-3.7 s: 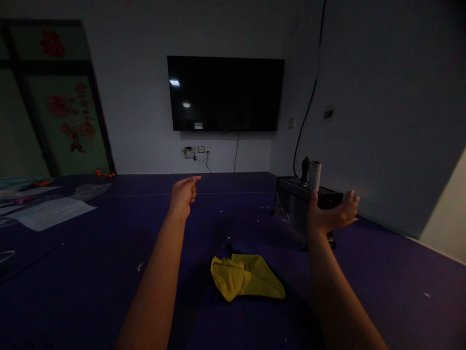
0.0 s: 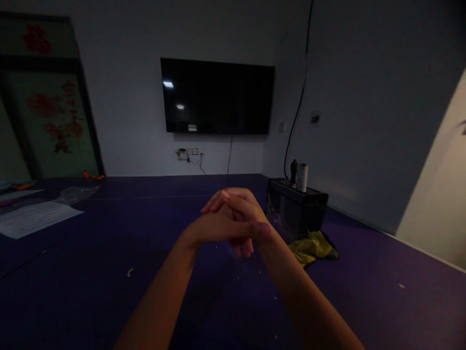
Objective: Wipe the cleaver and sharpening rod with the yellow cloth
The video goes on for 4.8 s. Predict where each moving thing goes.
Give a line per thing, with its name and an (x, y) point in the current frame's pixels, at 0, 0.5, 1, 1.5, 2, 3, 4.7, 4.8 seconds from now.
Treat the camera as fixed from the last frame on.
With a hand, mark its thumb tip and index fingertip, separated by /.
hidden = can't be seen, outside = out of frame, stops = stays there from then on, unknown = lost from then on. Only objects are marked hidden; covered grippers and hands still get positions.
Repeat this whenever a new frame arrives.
black knife holder: (296, 208) (296, 208) (296, 208) (296, 208) (296, 208) (296, 208) (223, 199) (221, 199)
steel cleaver: (302, 178) (302, 178) (302, 178) (302, 178) (302, 178) (302, 178) (264, 156) (262, 156)
left hand: (271, 231)/(251, 252) (274, 225)/(248, 244) (272, 224)/(248, 243) (272, 223)/(248, 246) (269, 225)/(248, 249) (140, 165)/(139, 181) (199, 181)/(199, 172) (196, 181)/(194, 171)
right hand: (222, 193)/(214, 214) (220, 189)/(217, 210) (221, 189)/(217, 210) (218, 193)/(216, 210) (218, 193)/(215, 211) (303, 184)/(339, 185) (271, 167)/(261, 159) (268, 168)/(259, 159)

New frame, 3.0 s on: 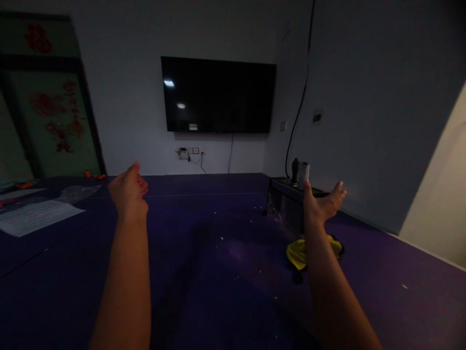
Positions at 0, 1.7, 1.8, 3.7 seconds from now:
yellow cloth: (300, 254) (300, 254) (300, 254) (302, 237)
black knife holder: (291, 205) (222, 197) (220, 197) (164, 207)
steel cleaver: (304, 175) (265, 153) (262, 154) (175, 170)
left hand: (139, 163)/(138, 179) (198, 178)/(198, 170) (195, 179)/(193, 169) (160, 201)/(132, 197)
right hand: (304, 182)/(342, 183) (271, 164)/(262, 156) (269, 165)/(259, 157) (289, 207)/(297, 213)

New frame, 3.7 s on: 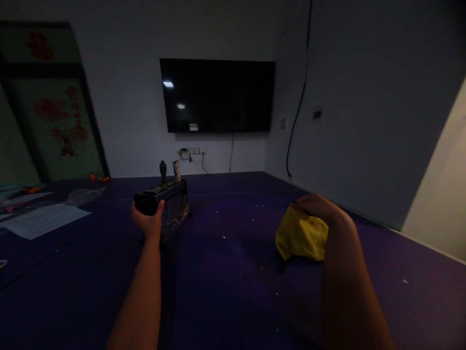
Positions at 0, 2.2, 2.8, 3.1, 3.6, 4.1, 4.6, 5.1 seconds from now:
yellow cloth: (301, 235) hidden (241, 280) (241, 277) (242, 285) (258, 277) (252, 272) (243, 278)
steel cleaver: (177, 172) (177, 172) (178, 169) (177, 168) (190, 137) (225, 254) (234, 237) (220, 240)

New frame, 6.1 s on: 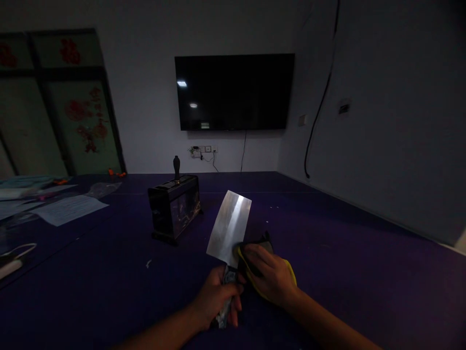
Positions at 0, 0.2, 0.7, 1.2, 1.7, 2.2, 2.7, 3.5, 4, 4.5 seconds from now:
yellow cloth: (264, 261) (264, 258) (266, 257) (267, 256) (274, 265) (284, 268) (285, 269) (284, 270) (285, 272) (268, 285)
right hand: (252, 266)/(241, 255) (249, 268)/(236, 255) (252, 273)/(231, 266) (248, 270)/(228, 264) (246, 274)/(226, 261) (243, 274)/(229, 263) (248, 295)/(231, 265) (242, 274)/(227, 265) (247, 268)/(231, 257) (258, 259)/(238, 248)

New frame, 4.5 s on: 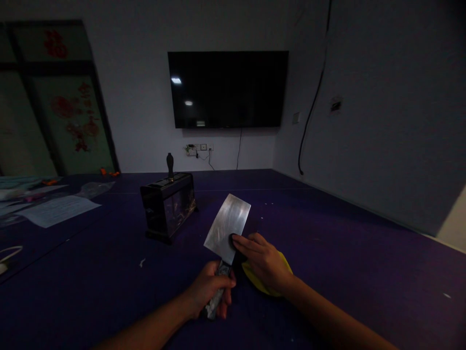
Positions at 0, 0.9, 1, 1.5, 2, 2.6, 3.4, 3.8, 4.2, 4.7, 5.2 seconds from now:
yellow cloth: (261, 278) (262, 279) (263, 278) (267, 271) (267, 270) (287, 259) (271, 270) (290, 261) (291, 260) (269, 269) (269, 268)
steel cleaver: (226, 236) (230, 239) (231, 239) (231, 239) (230, 239) (231, 239) (234, 241) (231, 240) (233, 241) stops
left hand: (234, 282)/(234, 277) (237, 287)/(236, 281) (236, 288)/(236, 283) (234, 292)/(237, 285) (234, 291)/(236, 284) (234, 290)/(237, 283) (233, 297)/(237, 286) (234, 294)/(238, 286) (234, 294)/(238, 285) (237, 299)/(239, 290) (236, 298)/(239, 288)
right hand: (251, 253)/(231, 244) (251, 253)/(232, 245) (253, 251)/(235, 242) (257, 242)/(240, 231) (254, 246)/(237, 235) (252, 251)/(235, 241) (262, 239)/(249, 224) (257, 246)/(242, 232) (258, 247)/(242, 234) (265, 238)/(252, 222) (267, 235)/(256, 218)

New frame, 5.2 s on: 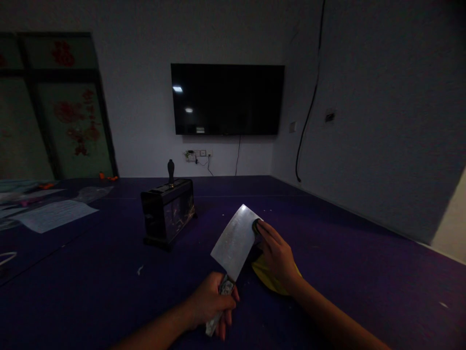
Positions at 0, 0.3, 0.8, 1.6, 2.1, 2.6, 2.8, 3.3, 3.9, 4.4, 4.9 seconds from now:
yellow cloth: (268, 275) (268, 276) (267, 275) (268, 274) (267, 275) (268, 277) (268, 277) (268, 277) (269, 278) (272, 275) (294, 268)
right hand: (266, 242)/(255, 225) (261, 248)/(248, 232) (266, 240)/(257, 225) (264, 244)/(251, 229) (261, 247)/(245, 232) (259, 249)/(243, 237) (261, 245)/(246, 231) (262, 245)/(249, 230) (261, 248)/(245, 235) (269, 239)/(258, 224) (258, 251)/(243, 237)

